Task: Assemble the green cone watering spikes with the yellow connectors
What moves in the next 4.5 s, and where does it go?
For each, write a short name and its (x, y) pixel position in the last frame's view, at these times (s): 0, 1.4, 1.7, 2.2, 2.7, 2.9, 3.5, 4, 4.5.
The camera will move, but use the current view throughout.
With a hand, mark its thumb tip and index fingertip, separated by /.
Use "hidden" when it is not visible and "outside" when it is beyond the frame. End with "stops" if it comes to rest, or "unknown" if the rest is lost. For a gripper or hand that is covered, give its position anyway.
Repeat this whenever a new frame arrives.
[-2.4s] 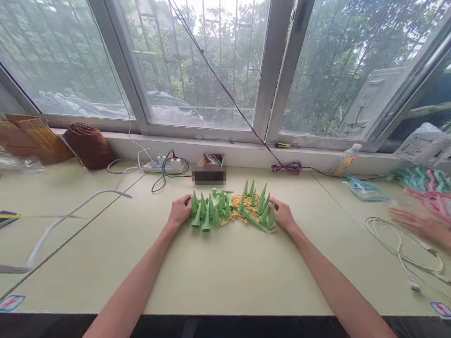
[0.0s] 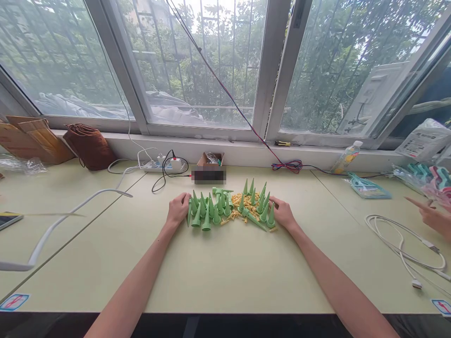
green cone watering spike: (253, 219) (253, 219) (253, 219) (253, 219) (253, 219) (253, 219) (247, 214) (244, 208) (237, 208)
left hand: (189, 196)/(192, 199) (190, 196)/(192, 200) (190, 196)/(192, 200) (190, 196)/(192, 201) (191, 196)/(193, 201) (191, 196)/(193, 200) (191, 196)/(193, 202) (179, 190)/(182, 194) (238, 212)/(238, 206)
right hand: (268, 201)/(264, 201) (268, 202)/(263, 200) (268, 202)/(264, 201) (268, 201)/(264, 200) (286, 191)/(281, 190) (265, 201)/(261, 201) (250, 218)/(245, 211) (248, 211)/(246, 202) (243, 215)/(242, 209)

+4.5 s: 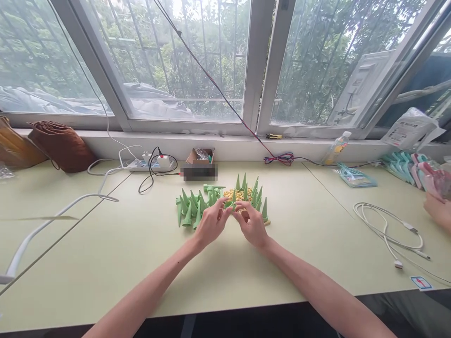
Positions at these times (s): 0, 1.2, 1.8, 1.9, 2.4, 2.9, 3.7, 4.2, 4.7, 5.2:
green cone watering spike: (229, 205) (225, 219) (230, 221) stops
small yellow connector: hidden (236, 213) (244, 203) (244, 204) (237, 209) (236, 211) stops
left hand: (230, 209)/(230, 202) (226, 204)/(232, 206) (229, 207)/(228, 213) stops
right hand: (235, 212)/(235, 206) (240, 216)/(238, 218) (248, 203)/(244, 207) (248, 203)/(243, 206) (242, 209)/(237, 211) (241, 209)/(237, 211) (239, 210)/(236, 212) stops

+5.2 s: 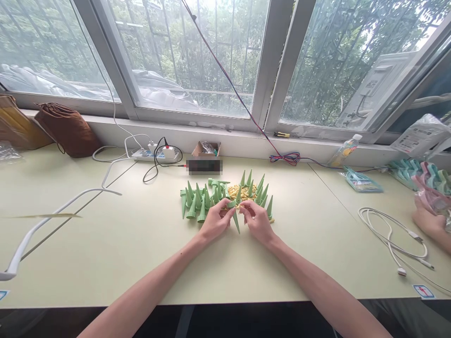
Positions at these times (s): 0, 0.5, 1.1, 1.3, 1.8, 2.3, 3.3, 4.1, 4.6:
right hand: (241, 208)/(240, 208) (241, 208)/(242, 213) (241, 207)/(240, 214) (240, 207)/(240, 213) (241, 207)/(243, 217) (240, 208)/(242, 218) (239, 210)/(243, 220) stops

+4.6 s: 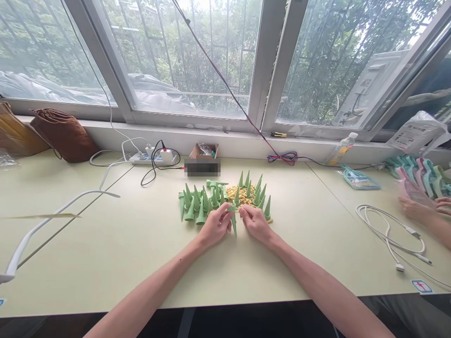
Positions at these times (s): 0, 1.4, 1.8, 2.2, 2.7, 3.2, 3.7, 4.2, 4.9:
right hand: (240, 208)/(245, 220) (241, 207)/(242, 214) (240, 207)/(243, 215) (240, 207)/(244, 215) (239, 211)/(237, 206) (239, 211)/(240, 210) (239, 209)/(243, 217) (240, 208)/(245, 217) (238, 210)/(235, 207)

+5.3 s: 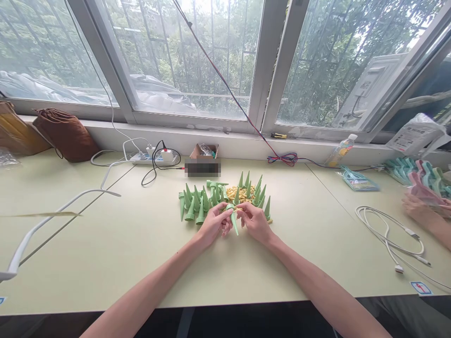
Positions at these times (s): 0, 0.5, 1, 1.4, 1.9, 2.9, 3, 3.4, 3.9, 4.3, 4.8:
left hand: (233, 209)/(231, 208) (237, 213)/(234, 210) (238, 213)/(235, 211) (234, 209)/(230, 209) (238, 213)/(234, 210) (234, 209)/(230, 207) (234, 210)/(230, 208) (234, 210)/(232, 210) (237, 219)/(236, 214) (237, 210)/(232, 208) (235, 210)/(233, 211)
right hand: (238, 210)/(236, 211) (238, 210)/(242, 220) (239, 208)/(243, 220) (238, 211)/(237, 209) (240, 209)/(242, 217) (240, 209)/(237, 206) (240, 209)/(237, 208) (240, 209)/(240, 214) (240, 209)/(244, 218) (240, 209)/(239, 211) (239, 210)/(241, 216)

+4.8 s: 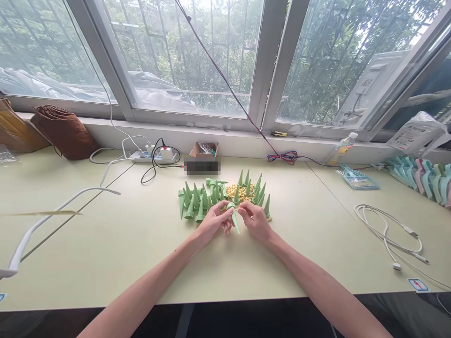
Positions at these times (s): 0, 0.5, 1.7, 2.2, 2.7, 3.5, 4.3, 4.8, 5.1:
green cone watering spike: (234, 216) (238, 223) (236, 217) (237, 220) (237, 221) (235, 214) (238, 220) stops
left hand: (234, 208)/(232, 209) (241, 220)/(240, 216) (235, 211)/(233, 209) (238, 215)/(236, 210) (237, 216)/(237, 213) (234, 208)/(232, 208) (239, 216)/(238, 210) (241, 222)/(244, 217) (242, 217)/(241, 215)
right hand: (238, 208)/(240, 214) (240, 204)/(251, 220) (241, 207)/(245, 218) (241, 206)/(246, 220) (241, 204)/(246, 220) (239, 209)/(240, 211) (240, 208)/(248, 217) stops

